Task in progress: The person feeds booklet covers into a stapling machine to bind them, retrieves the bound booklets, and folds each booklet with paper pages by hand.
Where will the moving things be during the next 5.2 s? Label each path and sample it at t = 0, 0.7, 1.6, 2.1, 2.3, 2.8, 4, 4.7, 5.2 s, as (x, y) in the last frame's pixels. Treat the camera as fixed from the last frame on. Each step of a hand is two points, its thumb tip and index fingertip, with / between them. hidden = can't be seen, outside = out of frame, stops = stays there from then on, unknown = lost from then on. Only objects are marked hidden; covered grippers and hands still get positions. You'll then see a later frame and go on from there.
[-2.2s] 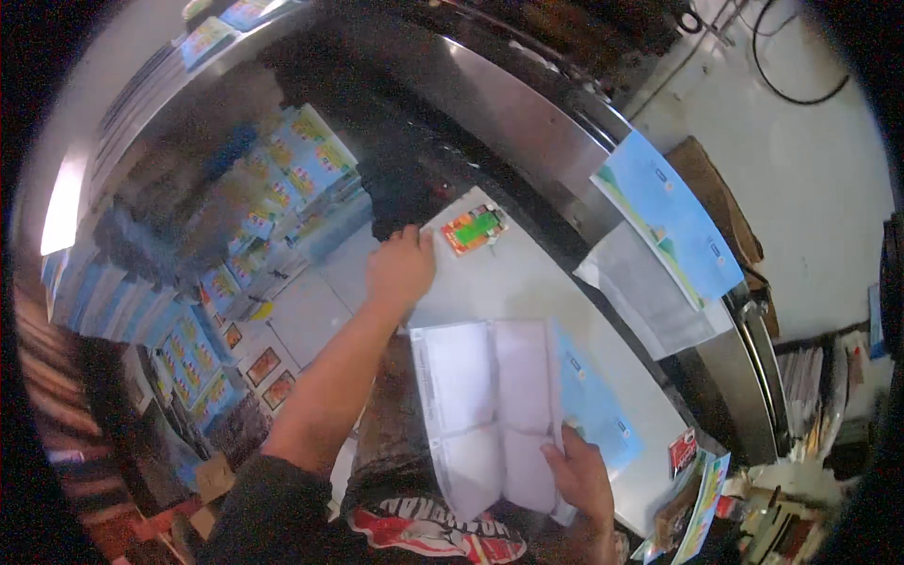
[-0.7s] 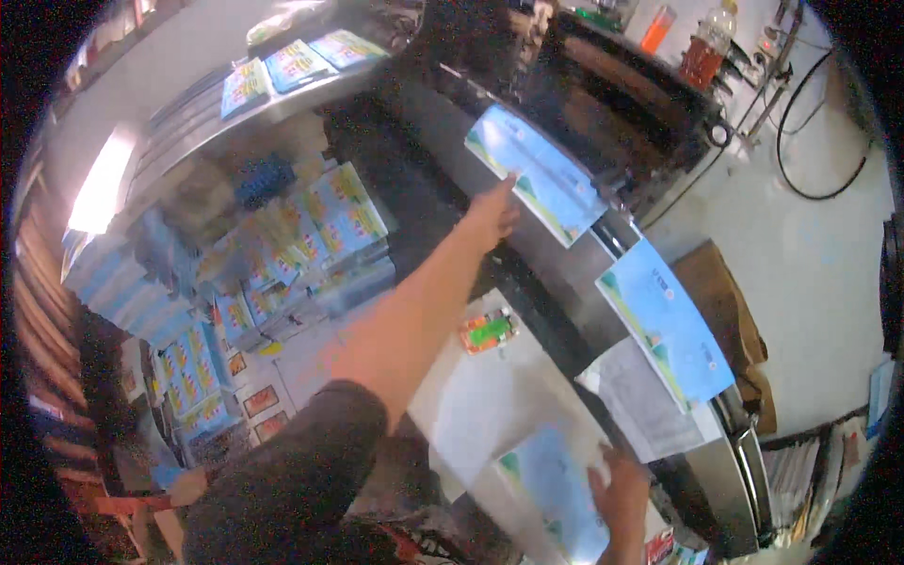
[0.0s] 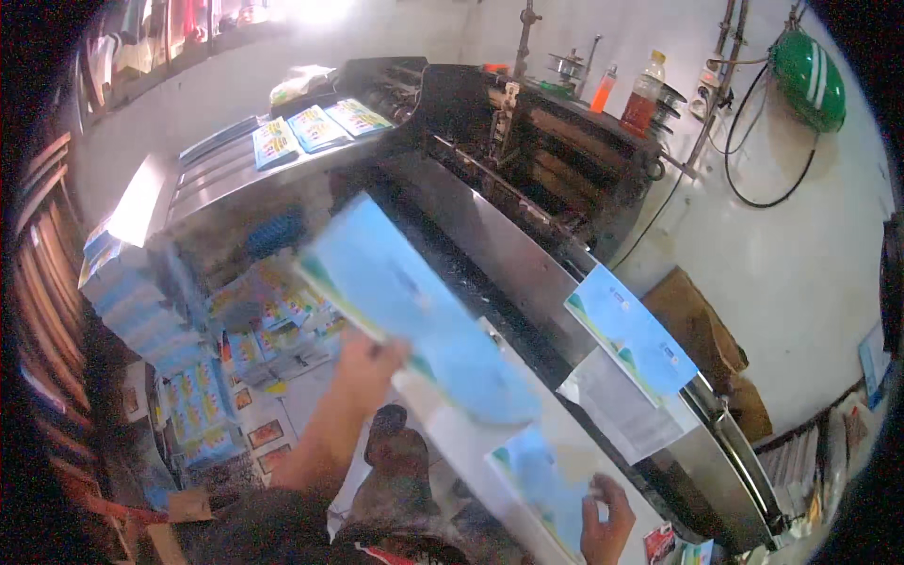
light blue booklet: (417, 314) (440, 547) (442, 551) (454, 552) (462, 554) (462, 562) (501, 499) (512, 506) (570, 477)
left hand: (404, 345)/(405, 336) (427, 526)/(426, 508) (440, 528)/(441, 511) (452, 531)/(455, 514) (457, 531)/(454, 518) (451, 535)/(448, 519) (465, 396)/(452, 375) (428, 348)/(405, 351) (429, 347)/(411, 359)
right hand: (577, 501)/(595, 477) (449, 537)/(453, 518) (454, 527)/(464, 511) (476, 531)/(492, 512) (477, 529)/(489, 516) (485, 538)/(491, 522) (485, 538)/(510, 507) (557, 520)/(558, 509) (627, 490)/(635, 481)

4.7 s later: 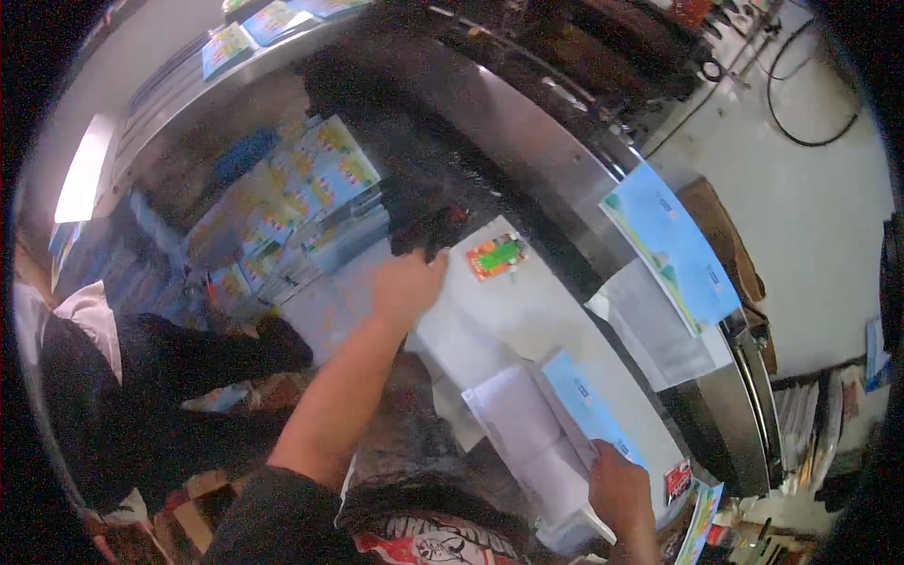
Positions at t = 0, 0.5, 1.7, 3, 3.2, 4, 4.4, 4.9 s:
light blue booklet: (544, 441) (596, 403) (774, 160) (685, 276) stops
light blue booklet: (671, 247) (671, 247) (671, 247) (671, 247) (671, 247) (463, 52) outside outside
left hand: (442, 254)/(413, 258) (443, 253)/(420, 267) (436, 251)/(409, 265) (443, 317)/(425, 322) (448, 314)/(431, 323) (393, 80)/(390, 90) (267, 136)/(264, 124) (364, 539)/(365, 467)
right hand: (596, 463)/(595, 449) (666, 430)/(672, 419) (787, 249)/(793, 225) outside outside (638, 289)/(633, 274) (619, 274)/(627, 238) (616, 550)/(622, 519)

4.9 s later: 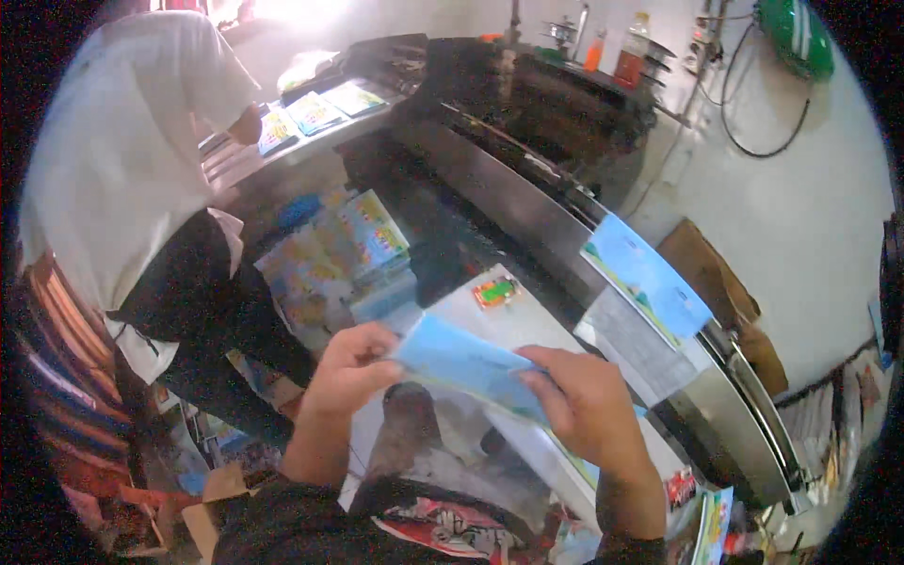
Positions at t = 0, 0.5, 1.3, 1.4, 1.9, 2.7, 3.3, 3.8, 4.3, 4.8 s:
light blue booklet: (473, 367) (499, 463) (517, 402) (514, 391) (504, 384) (628, 242) (520, 179) stops
light blue booklet: (556, 393) (556, 393) (556, 393) (556, 393) (556, 393) (556, 393) (541, 413) (635, 270) (506, 171) (506, 171)
light blue booklet: hidden hidden hidden hidden hidden hidden hidden (558, 425) (558, 425) (540, 412)
left hand: (382, 361)/(392, 324) (469, 409)/(477, 396) (462, 278)/(447, 287) (469, 279)/(457, 293) stops
right hand: (527, 381)/(522, 350) (531, 466)/(557, 426) (585, 442)/(586, 430) (587, 441)/(591, 431) (583, 439)/(589, 426) (678, 296)/(669, 270) (523, 497)/(556, 458) (743, 377)/(750, 360) (605, 413)/(621, 384) (594, 487)/(598, 475)

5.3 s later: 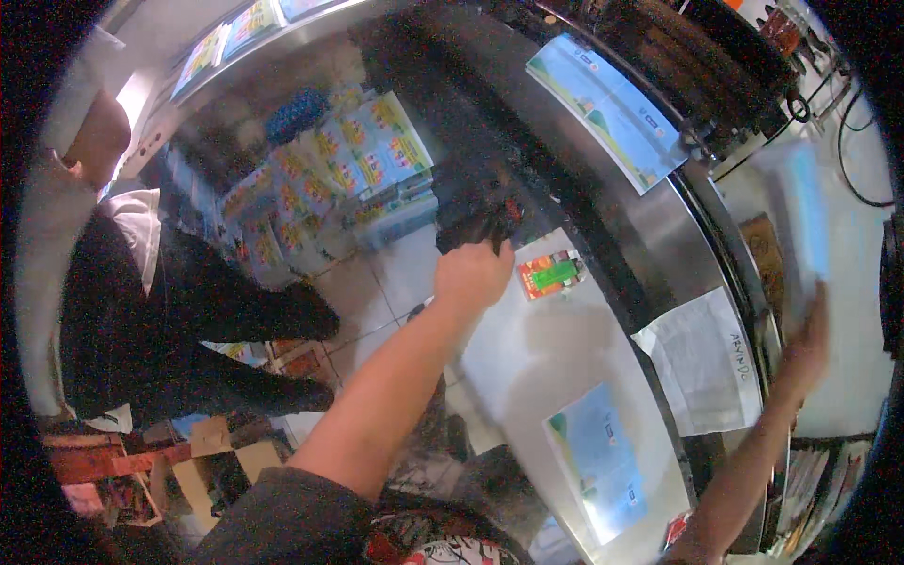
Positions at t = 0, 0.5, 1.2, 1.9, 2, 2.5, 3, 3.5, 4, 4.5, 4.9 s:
light blue booklet: (795, 233) (566, 97) (566, 97) (566, 97) (566, 97) (566, 97) hidden hidden hidden hidden hidden
light blue booklet: (597, 463) (590, 448) (805, 364) (721, 278) (721, 278) (721, 278) (721, 278) (721, 278) (582, 82) (520, 273) (547, 472)
left hand: (502, 247)/(481, 261) (498, 246)/(477, 264) (499, 247)/(479, 264) (503, 246)/(483, 263) (504, 246)/(484, 263) (502, 247)/(482, 264) (499, 247)/(480, 265) (542, 194)/(524, 196) (562, 74)/(560, 85) (495, 349)/(498, 330) (419, 465)/(448, 437)
right hand: (806, 330)/(815, 295) (574, 491)/(621, 452) (822, 440)/(837, 415) (621, 446)/(642, 417) (598, 468)/(627, 439) (593, 470)/(626, 449) (591, 472)/(625, 450) (587, 448)/(630, 430) (576, 443)/(623, 419) (590, 443)/(611, 417) (636, 506)/(658, 478)

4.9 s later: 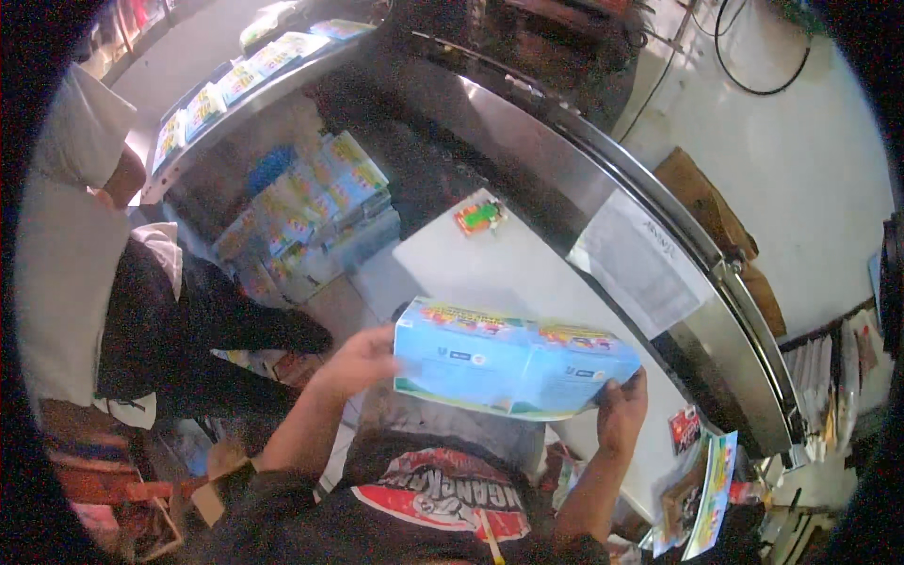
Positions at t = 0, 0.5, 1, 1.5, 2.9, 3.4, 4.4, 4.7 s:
light blue booklet: (516, 360) (522, 363) (499, 386) (506, 402) (590, 162) (590, 162) (503, 102) (454, 107)
left hand: (403, 346)/(424, 331) (467, 402)/(482, 382) (462, 425)/(480, 406) (463, 407)/(472, 388) (436, 243)/(426, 231) (436, 242)/(428, 232) (475, 90)/(478, 95) (472, 118)/(465, 118)
right hand: (609, 378)/(623, 354) (497, 425)/(494, 395) (488, 433)/(497, 404) (496, 437)/(526, 395) (592, 305)/(601, 304) (600, 310)/(608, 312) (591, 306)/(602, 312) (592, 305)/(604, 312)

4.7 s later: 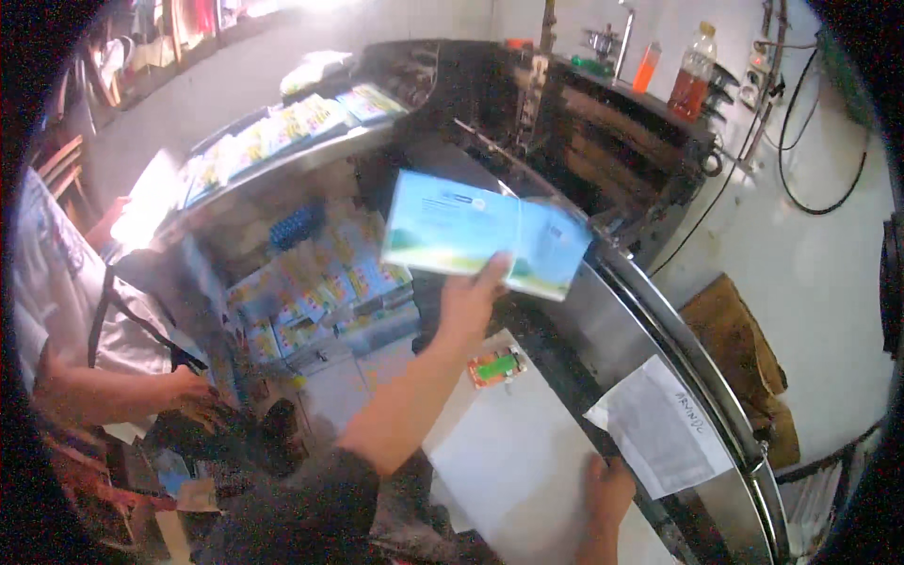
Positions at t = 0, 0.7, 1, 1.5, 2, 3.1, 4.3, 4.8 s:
light blue booklet: (487, 234) (480, 522) (487, 549) outside outside (685, 370) (544, 221) (544, 221)
left hand: (505, 259)/(497, 252) (406, 552)/(424, 527) (404, 540)/(417, 527) outside outside (454, 369)/(436, 345) (458, 378)/(447, 360) (462, 326)/(455, 328)
right hand: (599, 462)/(610, 467) outside/(568, 555) outside/(596, 562) outside outside (664, 420)/(671, 398) (608, 462)/(618, 456) (610, 461)/(621, 456)

